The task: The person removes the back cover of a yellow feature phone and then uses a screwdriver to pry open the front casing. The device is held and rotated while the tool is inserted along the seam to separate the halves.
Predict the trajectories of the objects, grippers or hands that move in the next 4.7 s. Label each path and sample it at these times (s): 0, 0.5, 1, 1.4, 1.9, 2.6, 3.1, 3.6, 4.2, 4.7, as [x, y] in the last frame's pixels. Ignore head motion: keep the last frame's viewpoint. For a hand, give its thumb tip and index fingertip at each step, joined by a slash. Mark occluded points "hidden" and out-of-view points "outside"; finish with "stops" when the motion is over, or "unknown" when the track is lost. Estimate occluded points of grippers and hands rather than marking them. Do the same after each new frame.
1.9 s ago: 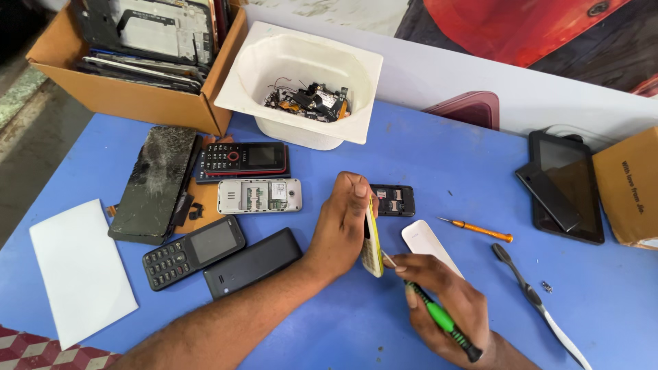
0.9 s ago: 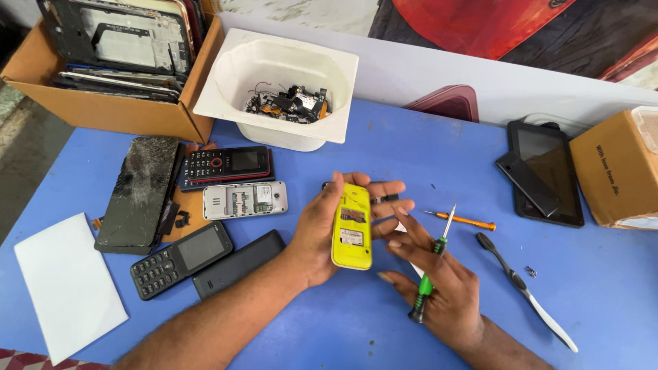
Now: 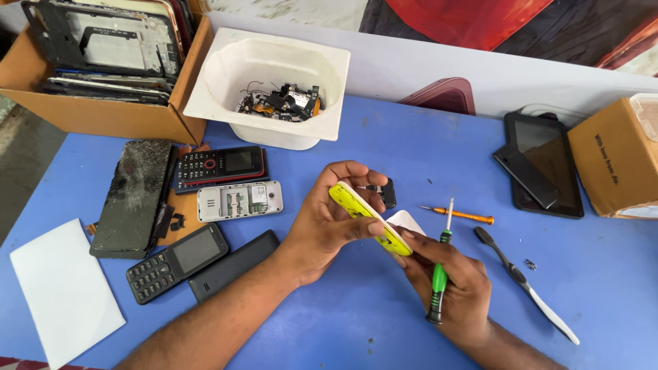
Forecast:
yellow and white feature phone: [370, 219] [374, 212] [374, 217] [379, 222] [381, 224] [385, 225] [385, 225] [389, 240] [389, 238] [390, 230]
green and black screwdriver: [441, 269] [447, 262] [435, 257] [432, 260] [431, 261] [434, 258] [445, 253] [446, 265] [445, 255] [443, 253]
left hand: [379, 227]/[367, 173] [378, 226]/[370, 157] [377, 228]/[373, 163] [380, 233]/[383, 171] [385, 237]/[388, 180] [382, 242]/[391, 181] [391, 256]/[387, 167] [387, 261]/[398, 184] [386, 244]/[407, 194] [375, 233]/[405, 190]
right hand: [401, 259]/[412, 239] [406, 248]/[411, 236] [396, 255]/[399, 234] [396, 257]/[399, 227] [398, 260]/[398, 225] [399, 254]/[399, 223] [409, 242]/[415, 220] [410, 262]/[416, 230] [407, 258]/[413, 227] [409, 256]/[410, 219]

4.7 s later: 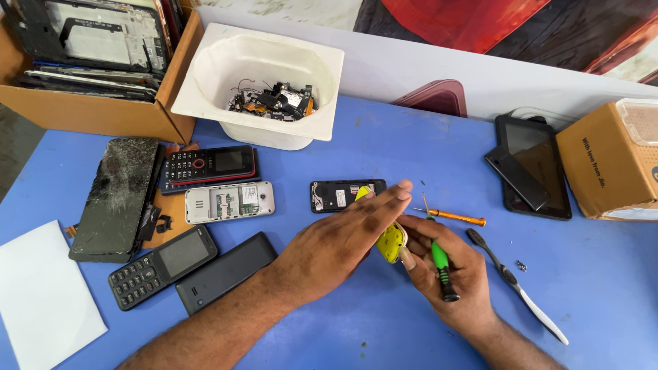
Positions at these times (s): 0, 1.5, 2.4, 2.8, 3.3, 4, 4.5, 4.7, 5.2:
yellow and white feature phone: [386, 231] [368, 208] [374, 206] [374, 209] [378, 213] stops
green and black screwdriver: [439, 254] [430, 264] [428, 260] stops
left hand: [371, 234]/[401, 192] [354, 222]/[354, 161] [383, 242]/[362, 159] [379, 244]/[364, 163] [383, 249]/[373, 168] [380, 250]/[380, 172] [381, 254]/[379, 172] [382, 256]/[382, 173] [381, 256]/[384, 174]
right hand: [405, 257]/[406, 220] [390, 261]/[396, 240] [389, 256]/[399, 226] stops

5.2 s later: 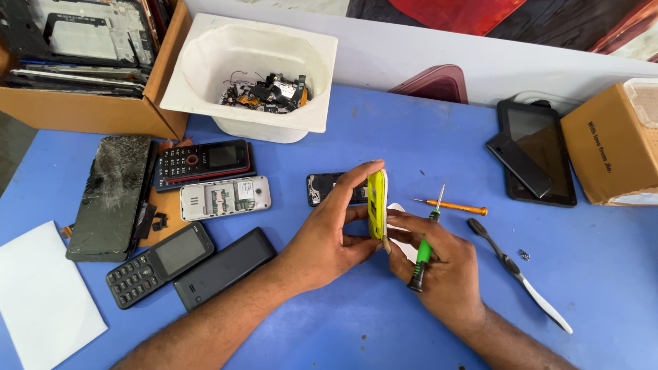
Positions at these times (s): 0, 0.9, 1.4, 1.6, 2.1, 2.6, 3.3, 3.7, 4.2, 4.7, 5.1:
yellow and white feature phone: [377, 208] [376, 211] [368, 197] [370, 198] [375, 202] [380, 205] [379, 206] [378, 211] [366, 196] [367, 196] [370, 200]
left hand: [379, 248]/[381, 164] [383, 253]/[382, 167] [381, 241]/[362, 154] [381, 241]/[362, 156] [384, 238]/[370, 157] [382, 246]/[375, 159] [385, 247]/[378, 160] [380, 251]/[385, 170] [378, 240]/[359, 153] stops
right hand: [389, 249]/[394, 218] [388, 248]/[391, 214] [393, 258]/[383, 210] [391, 254]/[387, 209] [389, 253]/[394, 208] [395, 252]/[398, 212] [393, 248]/[395, 215] [394, 240]/[393, 220] [390, 249]/[385, 213] [388, 248]/[388, 214] [390, 253]/[391, 216]

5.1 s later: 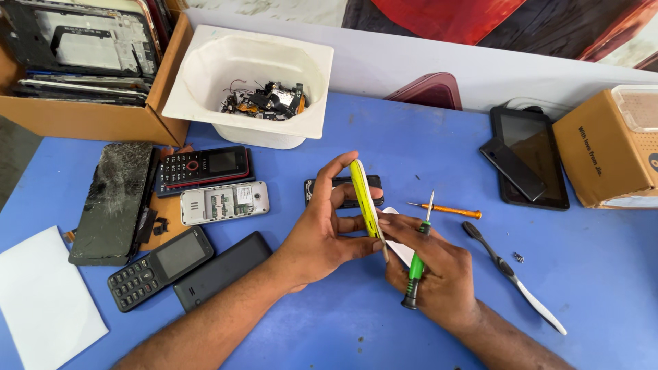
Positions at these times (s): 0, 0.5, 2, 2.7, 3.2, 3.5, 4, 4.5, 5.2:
yellow and white feature phone: [366, 202] [361, 204] [376, 217] [378, 218] [379, 220] stops
green and black screwdriver: [418, 259] [411, 262] [421, 250] [422, 252] [424, 252] [425, 246] [429, 241] [425, 249] [424, 250]
left hand: [379, 247]/[355, 154] [371, 252]/[353, 157] [382, 261]/[379, 180] [379, 260]/[384, 185] [376, 261]/[385, 187] [376, 263]/[385, 187] [381, 263]/[385, 186] [387, 264]/[388, 189] [385, 263]/[387, 192]
right hand: [386, 255]/[387, 218] [379, 257]/[381, 222] [384, 252]/[394, 222] [387, 251]/[395, 221] [387, 252]/[397, 224] [388, 251]/[398, 214] [389, 251]/[400, 203] [389, 253]/[400, 210] [390, 253]/[402, 213]

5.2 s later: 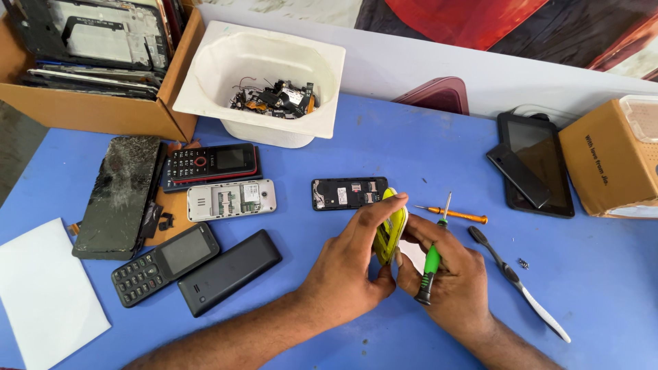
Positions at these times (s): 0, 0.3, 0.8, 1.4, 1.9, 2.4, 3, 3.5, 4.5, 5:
yellow and white feature phone: [391, 229] [389, 228] [394, 228] [390, 216] [376, 208] [374, 207] [372, 209] [366, 205] [356, 199] [357, 200]
green and black screwdriver: [433, 256] [433, 257] [435, 256] [450, 247] [456, 289] [454, 290] [443, 297] [422, 295] [403, 283] [411, 286]
left hand: [393, 267]/[399, 197] [394, 266]/[399, 196] [395, 266]/[404, 197] [395, 265]/[390, 173] [389, 254]/[367, 164] [388, 253]/[364, 163] [388, 253]/[362, 165] [388, 246]/[353, 164] [384, 236]/[343, 156] [381, 240]/[345, 158]
right hand: [398, 258]/[411, 219] [400, 258]/[411, 219] [401, 257]/[412, 214] [405, 249]/[427, 199] [452, 274]/[416, 244] [444, 268]/[412, 248] [430, 261]/[410, 249] [407, 265]/[394, 245] [386, 260]/[379, 228] [395, 265]/[384, 232]

